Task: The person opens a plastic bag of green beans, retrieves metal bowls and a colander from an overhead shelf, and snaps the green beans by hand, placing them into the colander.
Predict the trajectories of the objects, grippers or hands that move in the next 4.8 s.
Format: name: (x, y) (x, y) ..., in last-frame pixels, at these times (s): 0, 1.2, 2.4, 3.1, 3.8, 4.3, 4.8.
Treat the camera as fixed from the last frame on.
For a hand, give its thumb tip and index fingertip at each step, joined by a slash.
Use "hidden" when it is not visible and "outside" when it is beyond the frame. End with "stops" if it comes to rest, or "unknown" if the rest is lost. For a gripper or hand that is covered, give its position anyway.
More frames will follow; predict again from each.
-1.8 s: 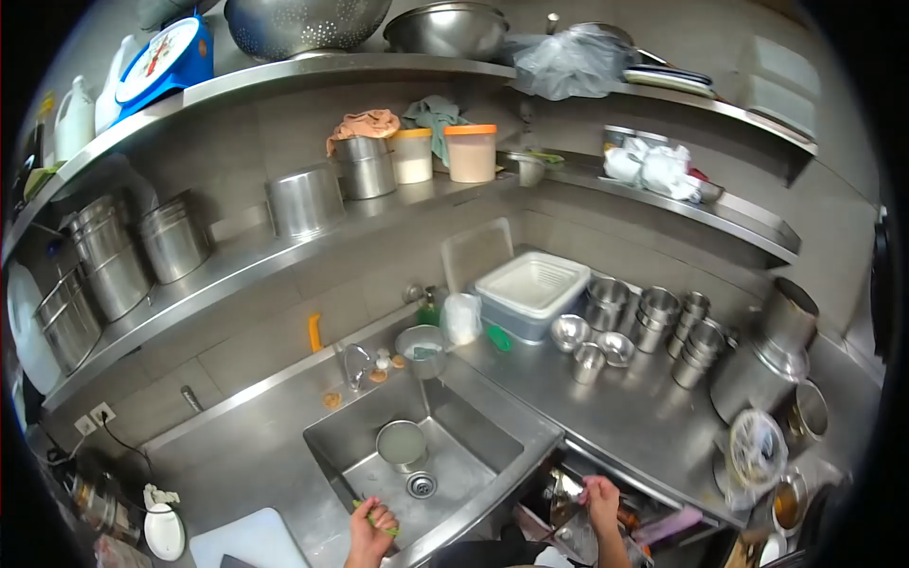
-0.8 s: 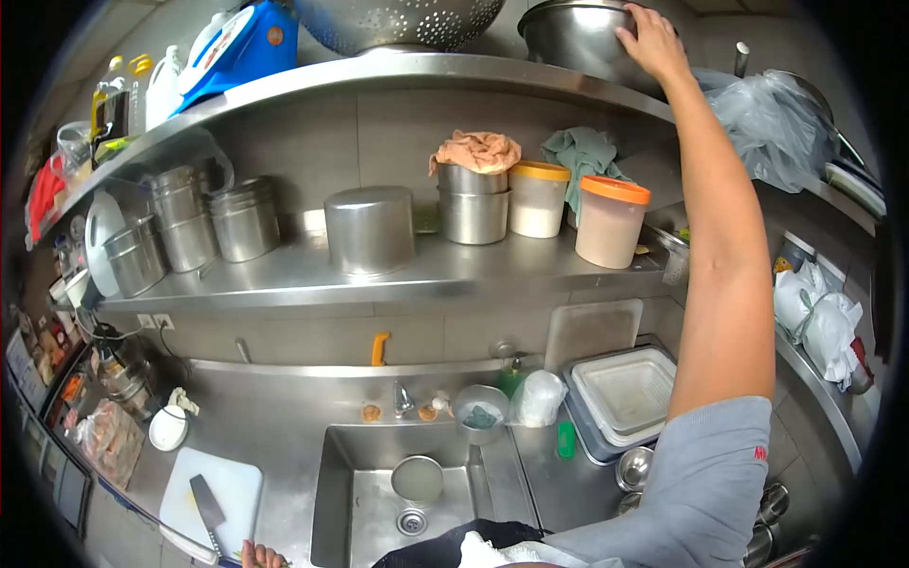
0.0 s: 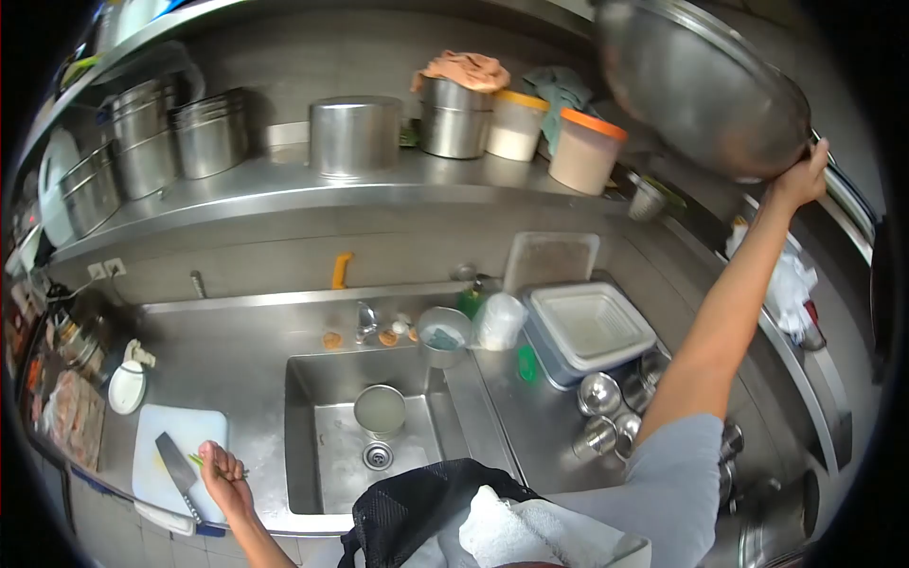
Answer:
stack of large steel bowls and strainers: (702, 89) (557, 467) (490, 486) (485, 482) (469, 457) (477, 463) (473, 482)
small steel mixing bowl: hidden (520, 470) (235, 448) (254, 462) (254, 462) (254, 462) (247, 441)
perforated steel colander: hidden (594, 437) (472, 471) (467, 470) (188, 380) (153, 419) (162, 425)
small handful of green bean pieces: (202, 463) (417, 494) (233, 475) outside (93, 447) (160, 453) (244, 477)
left hand: (203, 442)/(210, 444) (447, 542)/(446, 497) (242, 470)/(234, 469) outside/(378, 561) (92, 428)/(103, 429) (165, 447)/(157, 446) (248, 475)/(242, 470)
right hand: (824, 140)/(801, 130) (714, 469)/(684, 472) (593, 517)/(584, 515) (600, 505)/(585, 505) (595, 494)/(577, 499) (588, 499)/(573, 507) (564, 501)/(557, 507)

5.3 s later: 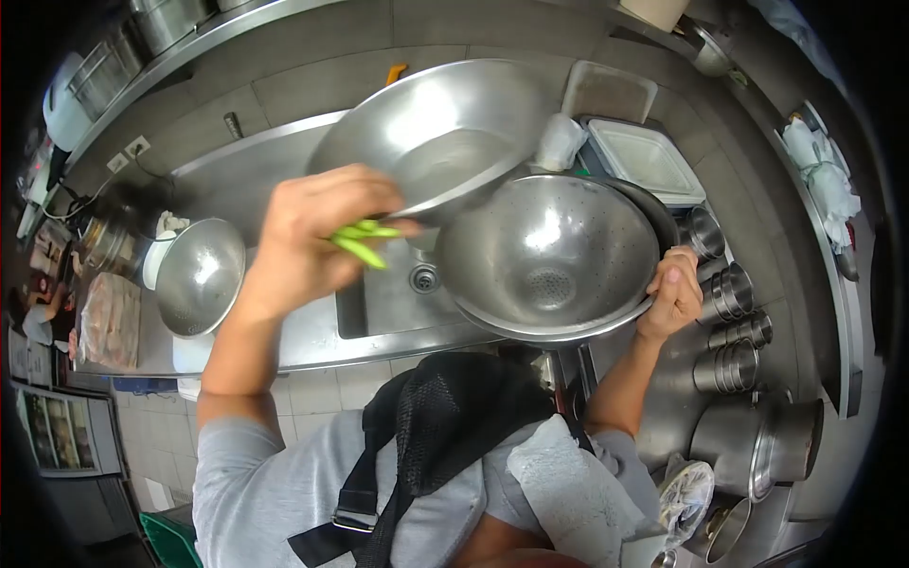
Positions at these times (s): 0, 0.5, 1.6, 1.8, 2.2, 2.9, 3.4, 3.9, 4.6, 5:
stack of large steel bowls and strainers: (557, 260) (652, 204) hidden hidden hidden hidden hidden hidden hidden hidden
small steel mixing bowl: (433, 139) (623, 189) hidden hidden hidden hidden hidden hidden hidden hidden
perforated steel colander: (200, 275) (200, 275) (200, 275) (200, 275) (200, 275) (200, 275) (203, 278) (212, 226) (103, 402) (118, 452)
small handful of green bean pieces: (362, 240) (360, 182) (301, 404) (306, 424) (305, 473) (276, 548) (236, 533) (191, 502) (96, 516) (121, 466)
left hand: (403, 219)/(385, 200) (440, 216)/(441, 101) (298, 382)/(306, 391) (301, 404)/(310, 412) (289, 460)/(293, 459) (261, 555)/(260, 545) (226, 541)/(223, 532) (181, 505)/(182, 498) (91, 516)/(89, 511) (87, 493)/(85, 495)
right hand: (671, 263)/(657, 282) (816, 294)/(782, 290) unknown

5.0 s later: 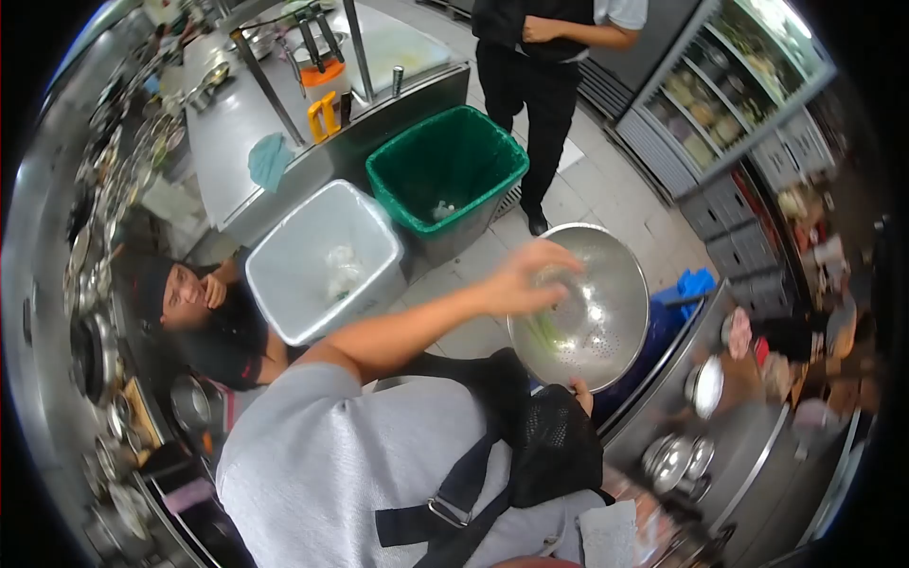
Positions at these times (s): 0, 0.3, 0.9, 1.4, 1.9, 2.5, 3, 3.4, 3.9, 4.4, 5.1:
perforated steel colander: (579, 308) (634, 263) (692, 196) (674, 136) (652, 78) (620, 37) (545, 4) outside outside (341, 2) (337, 4)
small handful of green bean pieces: (545, 329) (622, 277) (685, 210) (665, 148) (651, 92) (593, 47) (548, 21) (493, 9) outside (343, 19) (341, 18)
left hand: (558, 286)/(567, 262) (310, 218)/(278, 230) (462, 153)/(427, 172) (519, 133)/(508, 127) (620, 192)/(611, 194) (591, 57)/(588, 55) (556, 26)/(548, 25) outside/(525, 2) outside outside outside
right hand: (574, 377)/(565, 372) (655, 310)/(644, 311) (709, 218)/(700, 223) (684, 160)/(674, 165) (666, 93)/(660, 100) (626, 50)/(625, 55) (566, 7)/(567, 10) outside outside outside outside

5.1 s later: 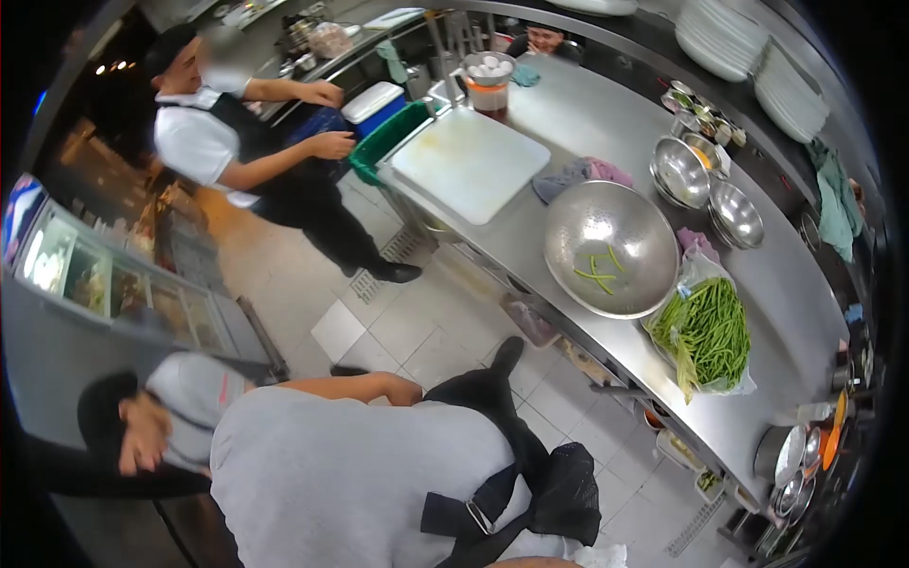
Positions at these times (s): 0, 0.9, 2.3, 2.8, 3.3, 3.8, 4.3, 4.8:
left hand: (412, 414)/(410, 412) (448, 310)/(459, 314) (477, 409)/(476, 408) (512, 367)/(510, 366) (698, 341)/(700, 331) (712, 343)/(709, 341) (711, 350)/(706, 346) (730, 314)/(728, 320)
right hand: (585, 449)/(582, 447) (584, 451)/(585, 452) (596, 501)/(591, 504) (721, 412)/(713, 412) (733, 315)/(735, 315) (726, 351)/(726, 346) (717, 356)/(713, 354) (719, 332)/(712, 338)

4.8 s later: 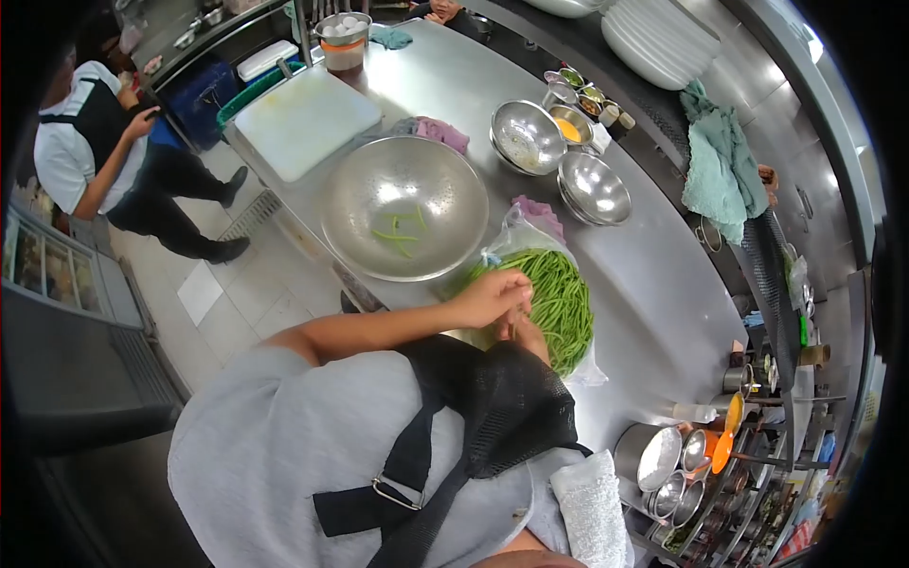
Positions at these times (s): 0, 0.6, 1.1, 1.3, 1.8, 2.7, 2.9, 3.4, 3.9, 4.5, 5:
green bean: hidden hidden hidden hidden hidden (522, 318) (520, 318) (531, 334) (512, 305) (495, 261) hidden
left hand: (529, 289)/(529, 296) (503, 311)/(501, 307) (505, 337)/(499, 330) (520, 325)/(515, 321) (535, 284)/(529, 275) (517, 311)/(519, 304) (512, 316)/(513, 311) (533, 329)/(531, 321) (526, 294)/(522, 286) (513, 235)/(513, 247) (530, 291)/(534, 285)
right hand: (522, 310)/(511, 317) (515, 331)/(508, 334) (517, 342)/(516, 343) (529, 332)/(522, 334) (559, 344)/(551, 339) (529, 324)/(525, 320) (525, 327)/(525, 322) (555, 319)/(547, 323) (516, 321)/(504, 320) (561, 319)/(555, 324) (560, 326)/(553, 317)

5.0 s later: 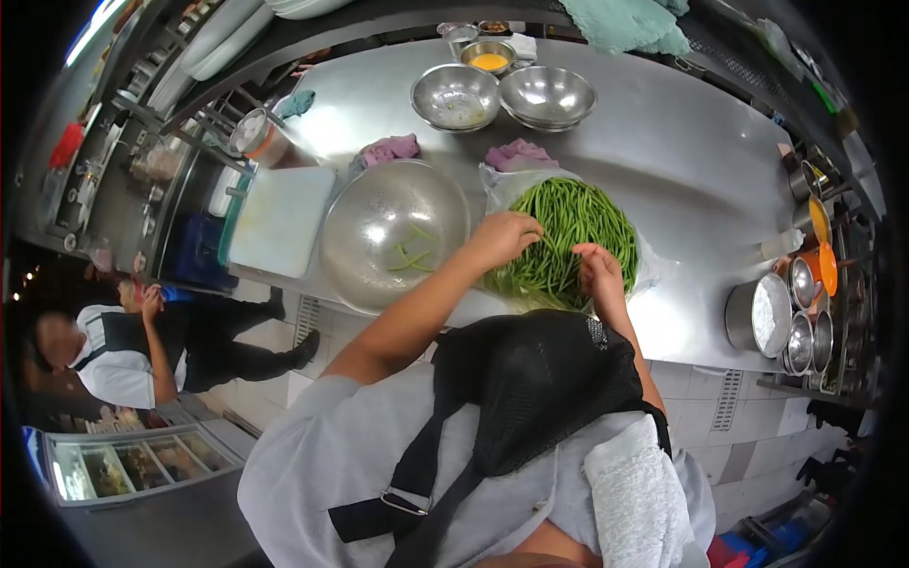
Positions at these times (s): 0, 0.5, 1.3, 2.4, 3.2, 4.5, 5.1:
green bean: hidden (544, 250) (532, 266) hidden hidden hidden hidden
left hand: (537, 237)/(538, 229) (534, 239)/(531, 235) (544, 242)/(541, 237) (455, 230)/(462, 237) (533, 255)/(534, 253) (561, 269)/(562, 260) (562, 265)/(560, 259)
right hand: (585, 251)/(574, 247) (555, 260)/(554, 257) (558, 255)/(548, 262) (610, 334)/(605, 352) (550, 380)/(536, 382) (577, 288)/(566, 298) (564, 291)/(553, 294)

